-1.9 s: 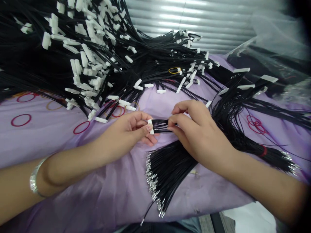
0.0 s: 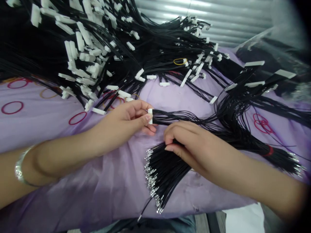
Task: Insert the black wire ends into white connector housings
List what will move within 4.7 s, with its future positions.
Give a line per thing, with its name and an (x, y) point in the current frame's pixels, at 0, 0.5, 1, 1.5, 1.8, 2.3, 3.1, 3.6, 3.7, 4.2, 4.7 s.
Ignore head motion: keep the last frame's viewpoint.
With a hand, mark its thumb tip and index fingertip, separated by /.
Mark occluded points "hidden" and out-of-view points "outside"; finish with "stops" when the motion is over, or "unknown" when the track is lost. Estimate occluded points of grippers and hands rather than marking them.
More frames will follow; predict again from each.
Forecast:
few black wires with metal terminals: (171, 144) (172, 131) (177, 122) (170, 118) (185, 122) (170, 121) (169, 123) stops
left hand: (155, 117)/(156, 116) (156, 116)/(156, 115) (158, 120)/(158, 117) (158, 120)/(157, 122) (157, 121)/(157, 122) (156, 120)/(159, 121) (159, 121)/(158, 119) stops
right hand: (168, 144)/(168, 148) (176, 134)/(171, 136) (178, 126)/(172, 128) (183, 121)/(178, 128) (194, 125)/(191, 135) (180, 124)/(178, 130) (177, 125)/(177, 134) (178, 127)/(179, 136) stops

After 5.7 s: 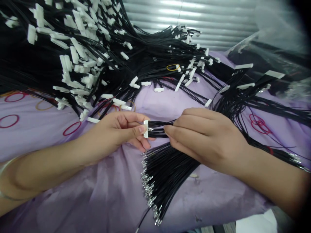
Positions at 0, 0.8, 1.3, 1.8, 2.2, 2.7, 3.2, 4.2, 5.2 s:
few black wires with metal terminals: (162, 129) (163, 130) (162, 132) (165, 128) (160, 130) (157, 128) (160, 131) (167, 123) (160, 131)
right hand: (170, 135)/(169, 137) (169, 135)/(172, 139) (168, 137)/(171, 141) (166, 131)/(163, 129) (164, 132)/(163, 131) (159, 129)/(160, 130) (166, 132)/(162, 132) (168, 126)/(164, 124) (163, 129)/(165, 129)

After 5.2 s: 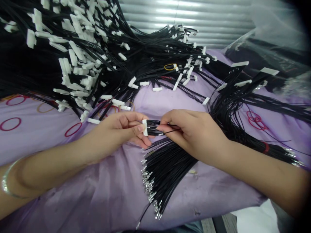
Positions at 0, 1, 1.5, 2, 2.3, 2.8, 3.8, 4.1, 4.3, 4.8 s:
few black wires with metal terminals: (158, 129) (185, 101) (162, 126) (158, 127) (157, 127) (158, 129) hidden hidden hidden hidden
few black wires with metal terminals: hidden hidden hidden hidden hidden hidden hidden (160, 145) (163, 138) (162, 135)
left hand: (150, 129)/(152, 128) (151, 128)/(150, 127) (150, 128)/(151, 126) (150, 128)/(151, 127) (151, 129)/(151, 128) (153, 129)/(150, 127) (152, 122)/(148, 122) stops
right hand: (161, 128)/(163, 128) (188, 103)/(185, 118) (167, 127)/(164, 130) (162, 129)/(160, 130) (164, 128)/(161, 129) (164, 130)/(161, 130) (160, 145)/(162, 144) (162, 144)/(162, 146) (167, 140)/(164, 141) (168, 137)/(168, 142)

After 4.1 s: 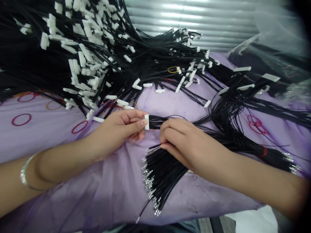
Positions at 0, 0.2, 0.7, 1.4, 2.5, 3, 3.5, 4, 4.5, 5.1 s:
white connector housing with black wires: (147, 122) (146, 122) (147, 123) (147, 125) (149, 130) (152, 129) (146, 137) (180, 126) (192, 126) (195, 128)
few black wires with metal terminals: (161, 145) (164, 138) (164, 135) (162, 127) (163, 130) (166, 132) (156, 145) (189, 125) (201, 123) (207, 125)
left hand: (152, 122)/(150, 121) (152, 122)/(150, 121) (153, 124)/(151, 122) (153, 126)/(155, 127) (153, 130)/(156, 132) (153, 132)/(156, 132) (148, 139)/(152, 138) (194, 126)/(181, 126) (203, 125)/(197, 126) (199, 128)/(206, 133)
right hand: (163, 144)/(163, 146) (169, 140)/(165, 141) (169, 137)/(169, 142) (167, 126)/(169, 131) (171, 131)/(172, 136) (170, 135)/(171, 139) (160, 143)/(161, 145) (196, 125)/(191, 128) (206, 122)/(204, 125) (215, 123)/(210, 131)

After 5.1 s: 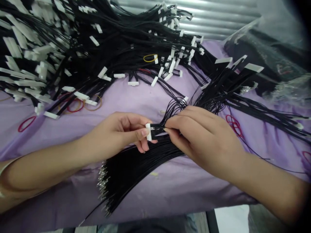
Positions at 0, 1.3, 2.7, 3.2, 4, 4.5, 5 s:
few black wires with metal terminals: (163, 129) (159, 131) (161, 131) (159, 129) (169, 124) (171, 125) (173, 126)
right hand: (169, 128)/(167, 136) (163, 133)/(163, 132) (169, 134)/(167, 131) (168, 136)/(165, 136) (177, 129)/(165, 121) (175, 128)/(169, 121) (175, 130)/(169, 125)

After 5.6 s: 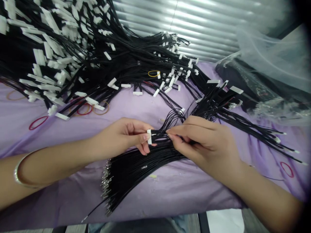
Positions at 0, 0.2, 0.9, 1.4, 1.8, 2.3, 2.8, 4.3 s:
white connector housing with black wires: (149, 137) (149, 138) (149, 138) (150, 139) (150, 139) (150, 142) (150, 143) (154, 142)
few black wires with metal terminals: (165, 134) (164, 134) (160, 136) (161, 140) (160, 139) (158, 140) (155, 139) (159, 138)
left hand: (154, 137)/(160, 141) (154, 138)/(160, 144) (154, 138)/(159, 145) (155, 138)/(159, 145) (155, 140)/(160, 143) (155, 143)/(159, 149) (156, 144)/(157, 150) (152, 143)/(156, 150)
right hand: (173, 134)/(169, 137) (171, 136)/(167, 137) (166, 140)/(164, 140) (164, 142)/(167, 144) (164, 140)/(165, 145) (161, 142)/(161, 144) (158, 140)/(158, 146) (160, 137)/(157, 143)

